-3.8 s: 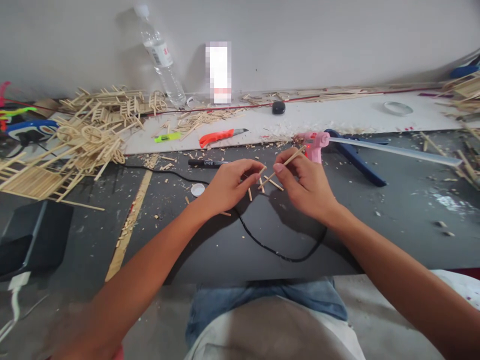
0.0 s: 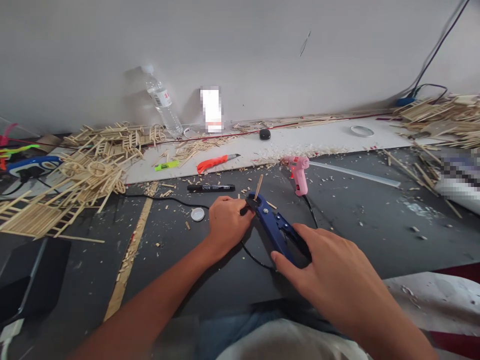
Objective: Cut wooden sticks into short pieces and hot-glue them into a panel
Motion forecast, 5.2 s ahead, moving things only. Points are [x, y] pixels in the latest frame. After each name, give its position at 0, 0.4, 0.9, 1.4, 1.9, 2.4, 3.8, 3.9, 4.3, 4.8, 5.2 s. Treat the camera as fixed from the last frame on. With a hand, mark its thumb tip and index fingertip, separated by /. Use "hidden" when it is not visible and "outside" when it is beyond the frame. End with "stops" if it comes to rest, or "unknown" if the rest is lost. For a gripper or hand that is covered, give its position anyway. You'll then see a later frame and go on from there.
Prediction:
dark blue pipe cutter: [279, 230] [277, 230] [292, 218] [277, 208] [264, 199] [261, 189] [254, 182] [253, 183] [252, 183] [273, 178] [287, 222]
thin wooden stick: [258, 189] [257, 188] [270, 176] [244, 182] [238, 172] [215, 165] hidden hidden hidden [255, 203] [256, 204]
left hand: [255, 206]/[245, 221] [254, 205]/[244, 221] [254, 204]/[256, 198] [244, 186]/[253, 193] [236, 177]/[245, 187] [215, 176]/[223, 182] [256, 209]/[263, 201] [255, 209]/[262, 205] [256, 208]/[260, 206] [253, 208]/[258, 206] [253, 207]/[255, 207]
right hand: [279, 251]/[292, 251] [280, 253]/[292, 259] [291, 238]/[295, 238] [299, 224]/[288, 205] [283, 207]/[283, 210] [268, 205]/[279, 213] [259, 202]/[256, 204] [258, 203]/[255, 203] [260, 205]/[255, 204] [272, 200]/[265, 198] [290, 238]/[298, 225]

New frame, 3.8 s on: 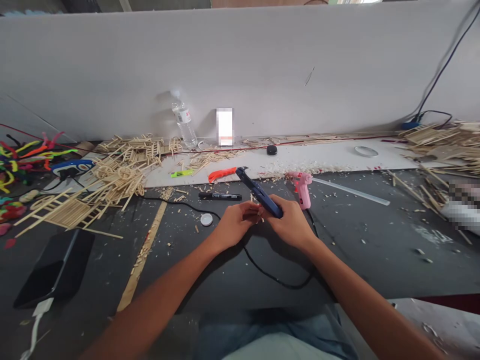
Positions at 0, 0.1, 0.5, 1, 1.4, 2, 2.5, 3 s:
dark blue pipe cutter: [259, 193] [259, 194] [258, 194] [277, 190] [289, 233] [280, 233] [280, 231] [294, 228]
thin wooden stick: hidden hidden hidden [260, 212] [261, 213] hidden hidden [266, 204]
left hand: [260, 218]/[267, 211] [260, 218]/[267, 215] [260, 217]/[264, 216] [258, 217]/[262, 216] [258, 216]/[260, 216] [257, 217]/[255, 226] [256, 215]/[258, 223] [257, 206]/[263, 194]
right hand: [264, 211]/[261, 213] [263, 212]/[260, 213] [265, 214]/[260, 213] [275, 209]/[269, 208] [292, 248]/[300, 237] [283, 246]/[295, 252] [281, 247]/[292, 255] [305, 242]/[298, 229]

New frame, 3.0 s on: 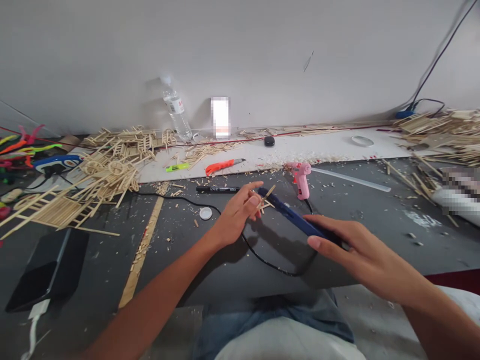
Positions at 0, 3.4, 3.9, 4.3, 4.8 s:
dark blue pipe cutter: [295, 218] [341, 201] [336, 212] [331, 226] [320, 257]
long thin wooden stick: hidden [307, 105] [295, 111] [312, 211] [282, 230]
left hand: [258, 198]/[263, 186] [301, 116]/[298, 118] [284, 121]/[287, 132] [307, 214]/[321, 211] [291, 234]/[307, 240]
right hand: [307, 232]/[298, 220] [339, 207]/[351, 199] unknown

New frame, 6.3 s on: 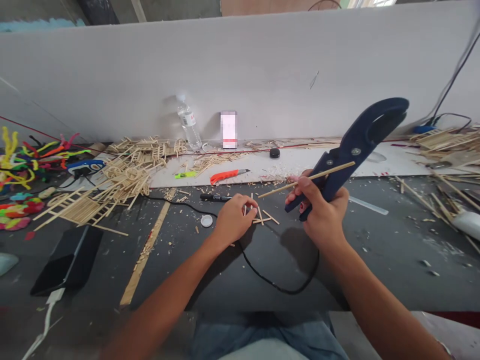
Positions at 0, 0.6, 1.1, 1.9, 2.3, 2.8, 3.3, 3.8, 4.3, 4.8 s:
dark blue pipe cutter: [347, 155] [353, 169] [286, 179] [283, 178] [298, 220] [279, 241] [276, 240] [274, 240] [289, 238] [270, 229]
long thin wooden stick: [306, 180] [308, 190] [272, 202] [272, 200] [265, 191] [270, 195] [264, 194] [264, 193] [283, 191] [256, 189]
left hand: [257, 207]/[259, 205] [259, 210]/[256, 211] [260, 222]/[261, 225] [263, 226]/[262, 236] [261, 222]/[262, 230] [262, 224]/[256, 232] [261, 224]/[255, 232] [260, 225]/[254, 234] [257, 216]/[255, 195] [249, 206]/[252, 220]
right hand: [295, 176]/[295, 183] [300, 187]/[299, 192] [266, 203]/[271, 205] [266, 202]/[270, 207] [299, 239]/[300, 231] [283, 255]/[294, 257] [279, 254]/[294, 265] [278, 259]/[291, 265] [288, 250]/[294, 252] [274, 240]/[281, 242]

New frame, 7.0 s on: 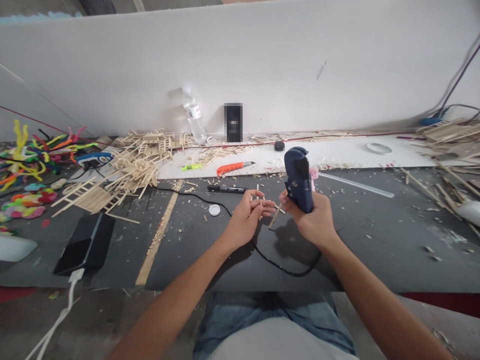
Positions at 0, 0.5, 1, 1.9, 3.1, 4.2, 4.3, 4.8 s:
dark blue pipe cutter: [299, 180] [291, 187] [291, 186] [302, 230] [289, 230] stops
long thin wooden stick: [277, 211] [278, 211] [274, 209] [274, 198] [275, 197] [274, 200] [273, 200] [271, 197]
left hand: [264, 201]/[263, 198] [276, 217]/[275, 213] [273, 220]/[271, 220] [271, 217]/[270, 217] [271, 220]/[271, 222] stops
right hand: [281, 196]/[283, 201] [280, 201]/[280, 202] [279, 200]/[281, 204] [304, 242]/[313, 236] [294, 244]/[309, 254] [294, 252]/[304, 254] [294, 252]/[303, 253] [296, 248]/[301, 247]

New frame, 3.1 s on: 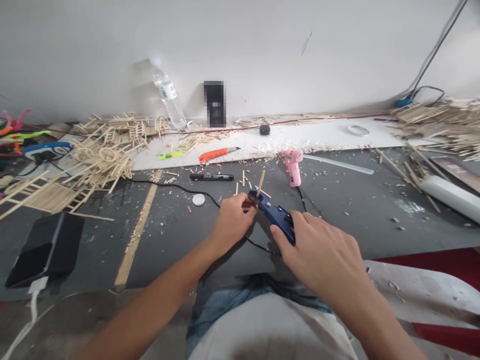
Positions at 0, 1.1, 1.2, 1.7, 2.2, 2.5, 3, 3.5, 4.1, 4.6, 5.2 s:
dark blue pipe cutter: [275, 215] [274, 219] [274, 220] [273, 217] [285, 216] [276, 206] [270, 203] [271, 190] [295, 158] [299, 162] [291, 167]
long thin wooden stick: [260, 183] [259, 186] [259, 186] [256, 183] [262, 185] [252, 184] [250, 174] [215, 160] [269, 195] [269, 197] [266, 200]
left hand: [257, 206]/[257, 208] [257, 206]/[257, 209] [257, 206]/[257, 209] [256, 204]/[256, 208] [258, 202]/[273, 203] [258, 196]/[259, 198] [252, 184]/[253, 192] [223, 174]/[231, 186] [262, 202]/[264, 214] [242, 199]/[253, 190] [243, 190]/[248, 185]
right hand: [279, 227]/[293, 236] [279, 235]/[288, 237] [279, 235]/[288, 236] [281, 232]/[286, 230] [300, 232]/[282, 216] [286, 218]/[282, 210] [291, 213]/[291, 212] [281, 206]/[291, 214] [274, 183]/[274, 185] [277, 184]/[279, 188] [273, 189]/[275, 192]

